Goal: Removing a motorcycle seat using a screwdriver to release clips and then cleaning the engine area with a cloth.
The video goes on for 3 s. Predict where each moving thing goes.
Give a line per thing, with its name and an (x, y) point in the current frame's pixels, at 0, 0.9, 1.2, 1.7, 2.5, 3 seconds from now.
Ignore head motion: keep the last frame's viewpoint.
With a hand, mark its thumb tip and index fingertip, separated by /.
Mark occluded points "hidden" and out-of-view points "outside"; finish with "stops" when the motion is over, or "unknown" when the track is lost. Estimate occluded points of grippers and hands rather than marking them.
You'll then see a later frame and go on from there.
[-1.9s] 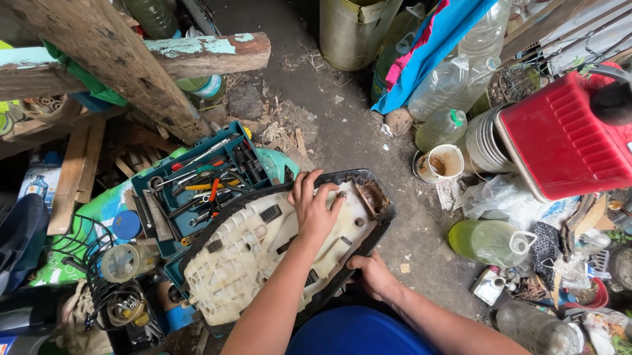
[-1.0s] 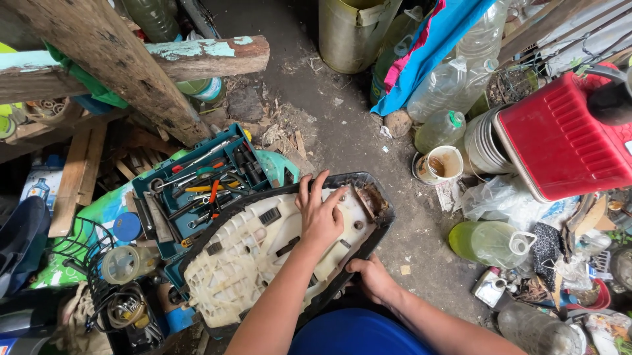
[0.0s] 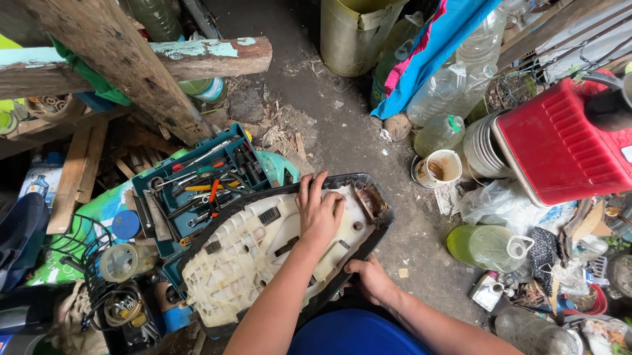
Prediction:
left hand: (345, 203)/(340, 201) (334, 207)/(336, 185) (334, 204)/(334, 180) (330, 207)/(336, 176) (350, 225)/(348, 207) (357, 230)/(348, 204)

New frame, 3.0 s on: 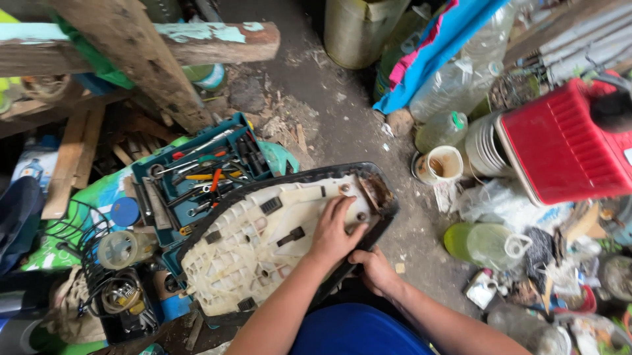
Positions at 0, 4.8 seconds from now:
motorcycle seat with cream plastic underside: (284, 240) outside
left hand: (363, 224)/(355, 198) outside
right hand: (350, 261)/(345, 251) outside

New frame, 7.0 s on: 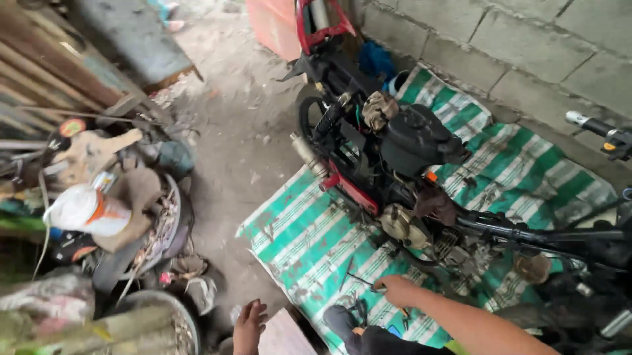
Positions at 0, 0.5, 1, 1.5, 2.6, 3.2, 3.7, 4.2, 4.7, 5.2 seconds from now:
dark brown cloth: (434, 203) (434, 203) (434, 203) (434, 203) (434, 203) (432, 207) (435, 210) (390, 259) (359, 248) (360, 252)
right hand: (389, 294)/(373, 289) (410, 268)/(415, 272) (369, 269)/(376, 276) (331, 233)/(335, 229) (355, 256)/(356, 251) (392, 249)/(407, 249) (402, 251)/(423, 256) (385, 260)/(384, 251) (362, 257)/(371, 255) (369, 256)/(369, 255)

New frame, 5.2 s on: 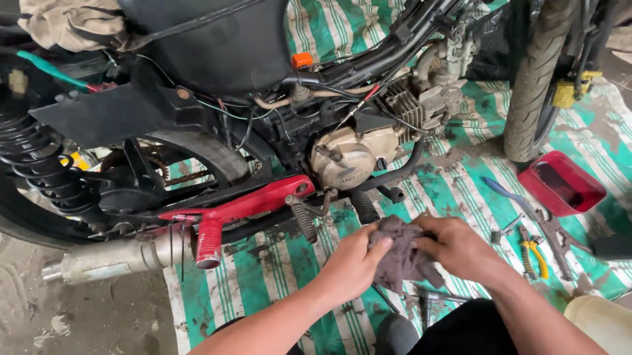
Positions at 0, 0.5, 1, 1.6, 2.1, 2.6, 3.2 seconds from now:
dark brown cloth: (403, 253) (420, 308) (375, 247) (414, 230) (414, 259) (383, 229) (482, 107)
left hand: (391, 237)/(397, 228) (418, 291)/(384, 306) (387, 256)/(390, 233) (358, 212)/(344, 193) (393, 255)/(401, 240) (356, 218)/(347, 215) (358, 221)/(358, 220)
right hand: (414, 238)/(409, 238) (435, 299)/(436, 285) (410, 283)/(400, 220) (417, 250)/(429, 251) (422, 270)/(410, 247) (441, 194)/(445, 183) (485, 148)/(488, 142)

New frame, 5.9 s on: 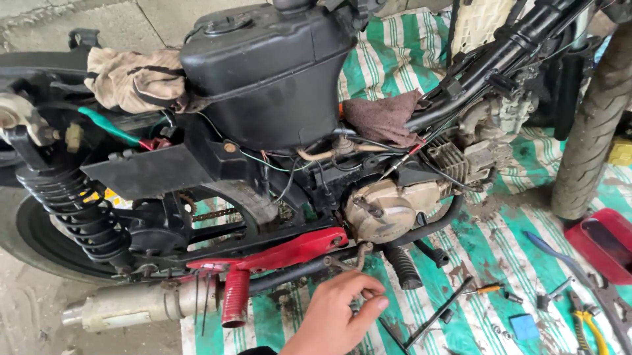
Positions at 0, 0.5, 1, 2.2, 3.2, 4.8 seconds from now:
small metal bolt: hidden hidden (385, 298) (268, 180) (413, 258) hidden
left hand: (384, 296)/(383, 292) (380, 279)/(377, 269) (255, 203)/(256, 198) (258, 204)/(253, 183) (326, 239)/(327, 228) outside

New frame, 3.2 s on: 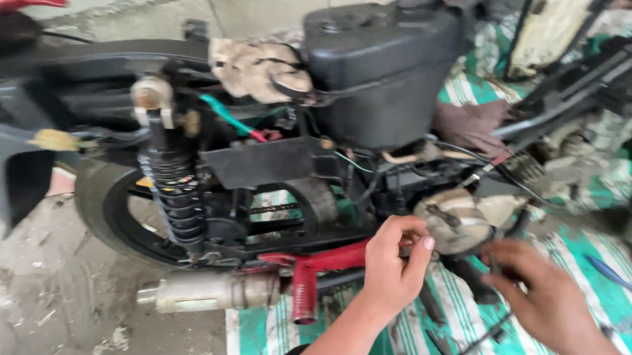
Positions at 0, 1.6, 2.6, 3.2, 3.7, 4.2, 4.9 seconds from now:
small metal bolt: (493, 264) hidden outside outside (569, 323) hidden hidden
left hand: (425, 234)/(423, 224) outside outside outside outside outside outside

